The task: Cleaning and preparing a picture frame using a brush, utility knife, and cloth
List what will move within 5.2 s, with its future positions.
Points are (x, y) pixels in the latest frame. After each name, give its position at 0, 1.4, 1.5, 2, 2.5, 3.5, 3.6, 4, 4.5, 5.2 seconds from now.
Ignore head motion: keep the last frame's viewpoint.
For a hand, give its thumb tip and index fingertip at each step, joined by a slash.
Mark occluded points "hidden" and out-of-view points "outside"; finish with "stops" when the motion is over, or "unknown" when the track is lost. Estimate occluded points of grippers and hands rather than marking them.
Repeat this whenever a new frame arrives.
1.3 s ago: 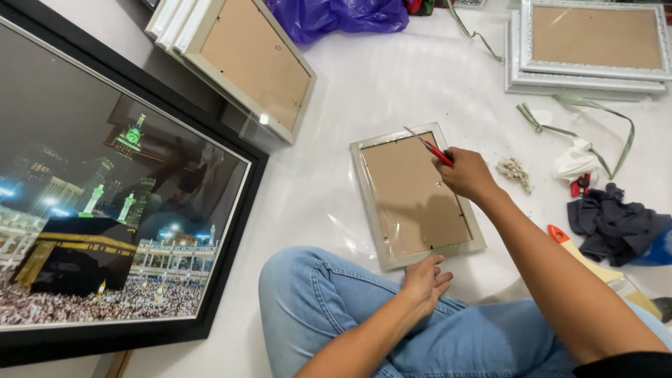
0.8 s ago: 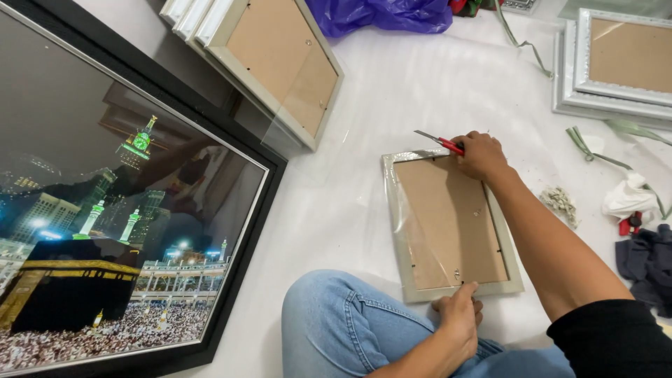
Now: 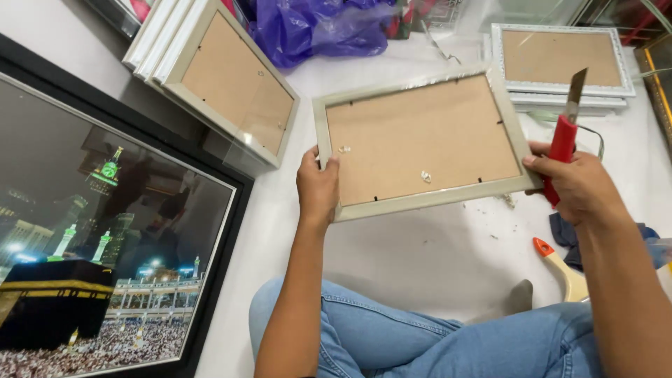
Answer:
grey-beige picture frame: (422, 142) (402, 221) stops
brown backing board: (422, 142) (403, 221) stops
red utility knife: (563, 147) (469, 199) (465, 194) (453, 195) (444, 205) (440, 185) (437, 185) (440, 180) (433, 194) (366, 208)
clear plastic wrap: (410, 71) (384, 155) stops
left hand: (333, 160)/(325, 148) (354, 208)/(336, 200) (376, 201)/(360, 186) (423, 239)/(416, 204) (421, 250)/(412, 209) (425, 249)/(415, 210) (425, 249)/(415, 210) (425, 249)/(415, 208) (359, 203)/(330, 165) (356, 233)/(319, 197)
right hand: (531, 160)/(528, 151) (474, 188)/(475, 213) (470, 191)/(469, 204) (466, 205)/(455, 194) (445, 211)/(448, 201) (443, 196)/(437, 183) (442, 195)/(437, 174) (441, 189)/(441, 178) (430, 205)/(432, 196) (362, 215)/(370, 199)

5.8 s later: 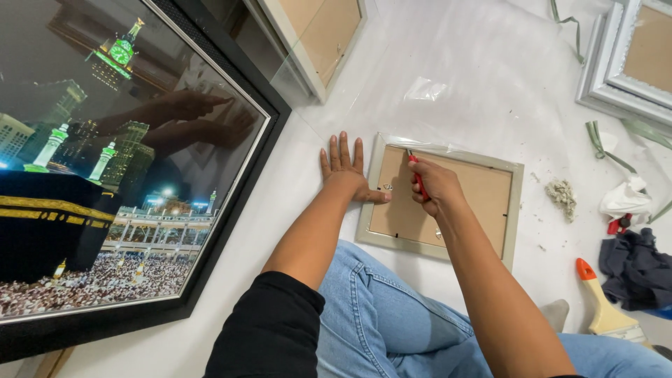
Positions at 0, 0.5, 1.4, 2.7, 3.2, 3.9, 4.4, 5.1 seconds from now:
grey-beige picture frame: (441, 204) (441, 204) (441, 204) (460, 203) (469, 199) (457, 190) stops
brown backing board: (441, 204) (441, 204) (441, 204) (461, 204) (470, 199) (458, 190) stops
red utility knife: (418, 176) (404, 198) (396, 194) (537, 207) (546, 207) (477, 221) (444, 211) (432, 218)
left hand: (390, 197)/(357, 141) (387, 214)/(357, 138) (385, 213)/(357, 136) (392, 182)/(371, 177) (395, 181)/(379, 175) (391, 219)/(394, 203) (403, 202)/(402, 201) (403, 208)/(404, 205)
right hand: (411, 162)/(416, 158) (413, 210)/(409, 194) (398, 204)/(397, 193) (534, 214)/(530, 218) (538, 215)/(533, 217) (487, 222)/(478, 217) (429, 215)/(437, 207) (428, 222)/(432, 216)

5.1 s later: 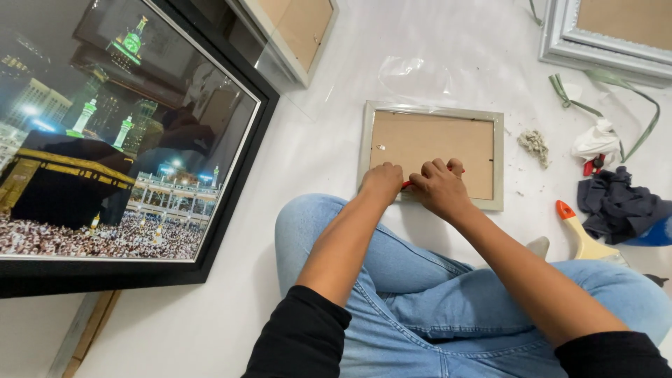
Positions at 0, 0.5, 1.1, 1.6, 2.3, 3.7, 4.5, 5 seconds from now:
red utility knife: (414, 182) (501, 185) (481, 191) (476, 194) (514, 179) (477, 182) (507, 164) (485, 162)
left hand: (389, 180)/(390, 178) (386, 190)/(390, 188) (444, 225)/(449, 199) (458, 217)/(460, 193) (453, 210)/(459, 199) (439, 195)/(445, 171) (433, 199)/(436, 172) (447, 201)/(438, 171)
right hand: (411, 185)/(413, 179) (498, 187)/(502, 183) (478, 194)/(484, 188) (480, 197)/(479, 194) (510, 183)/(519, 185) (491, 170)/(484, 177) (500, 174)/(509, 181) (483, 169)/(500, 175)

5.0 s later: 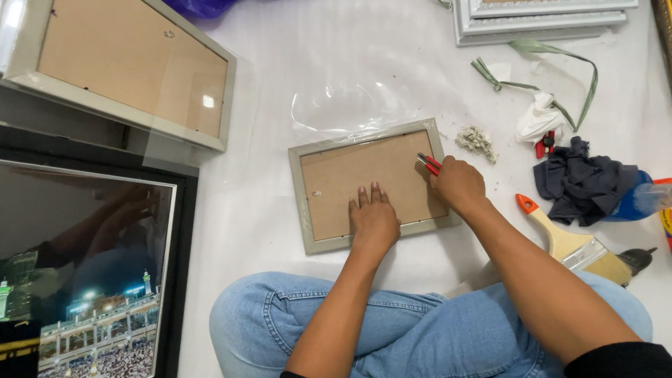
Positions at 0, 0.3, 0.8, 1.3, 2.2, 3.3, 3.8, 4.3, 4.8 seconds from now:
brown backing board: (373, 185) (373, 185) (373, 185) (373, 185) (373, 185) (373, 185) (380, 176) (379, 173) (381, 168)
red utility knife: (430, 165) (431, 162) (437, 157) (415, 215) (413, 248) (420, 241) (429, 252) (413, 250) (416, 251)
left hand: (397, 224)/(381, 193) (397, 223)/(380, 192) (356, 191)/(344, 165) (311, 206)/(305, 206) (376, 217)/(379, 209) (354, 237)/(342, 178) (373, 214)/(373, 202) (368, 208)/(373, 196) (366, 202)/(373, 185)
right hand: (429, 174)/(450, 173) (432, 174)/(447, 173) (433, 169)/(447, 161) (418, 225)/(421, 214) (384, 219)/(406, 240) (392, 217)/(406, 232) (390, 218)/(406, 235) (406, 257)/(403, 230) (405, 257)/(405, 237)

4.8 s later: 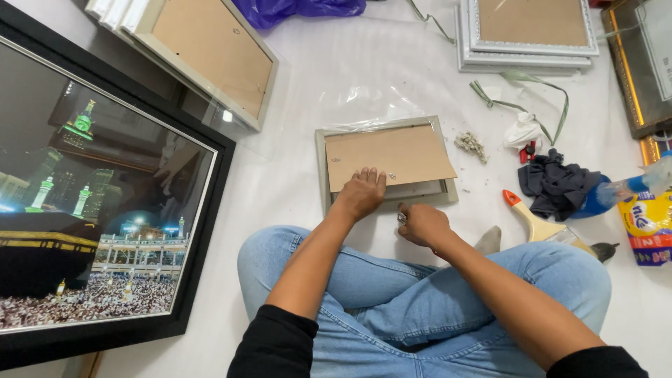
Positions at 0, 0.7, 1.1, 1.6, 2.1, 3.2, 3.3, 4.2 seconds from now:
brown backing board: (388, 158) (390, 157) (421, 101) (391, 73) (391, 47) (381, 49) stops
red utility knife: (414, 227) (440, 204) (448, 182) (439, 179) (441, 164) (430, 183) (425, 181) (399, 139)
clear plastic wrap: (370, 105) (370, 105) (370, 105) (370, 105) (370, 105) (386, 110) (387, 104) (383, 95)
left hand: (374, 185)/(381, 171) (375, 171)/(378, 165) (371, 139)/(335, 136) (365, 88)/(373, 96) (383, 60)/(350, 74) (367, 103)/(359, 107) (361, 85)/(359, 88) (400, 157)/(388, 153)
right hand: (405, 229)/(405, 216) (449, 152)/(448, 160) (468, 138)/(470, 142) (445, 130)/(437, 134) (435, 122)/(428, 128) (429, 160)/(437, 152) (427, 159)/(431, 155) (440, 129)/(440, 131)

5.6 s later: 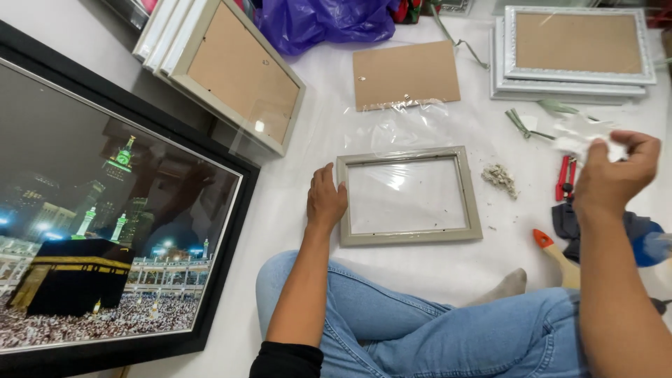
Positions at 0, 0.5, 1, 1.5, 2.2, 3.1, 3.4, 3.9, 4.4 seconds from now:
grey-beige picture frame: (407, 196) (419, 212) (419, 212) (419, 212) (419, 212) (404, 199) (413, 198) (409, 198) (418, 203)
white tissue cloth: (586, 138) (461, 252) (466, 301) (519, 357) (408, 301) (477, 166) (459, 181) (440, 192) (553, 241)
left hand: (341, 185)/(330, 166) (450, 254)/(432, 229) (444, 281)/(452, 277) outside/(517, 362) (385, 277)/(401, 293) (358, 190)/(337, 179) (363, 205)/(341, 197) (356, 204)/(339, 198) (334, 204)/(320, 196)
right hand: (603, 143)/(619, 136) (473, 261)/(495, 238) (474, 320)/(478, 298) outside (453, 284)/(428, 294) (486, 163)/(481, 148) (455, 177)/(462, 178) (437, 187)/(440, 185) (563, 242)/(556, 234)

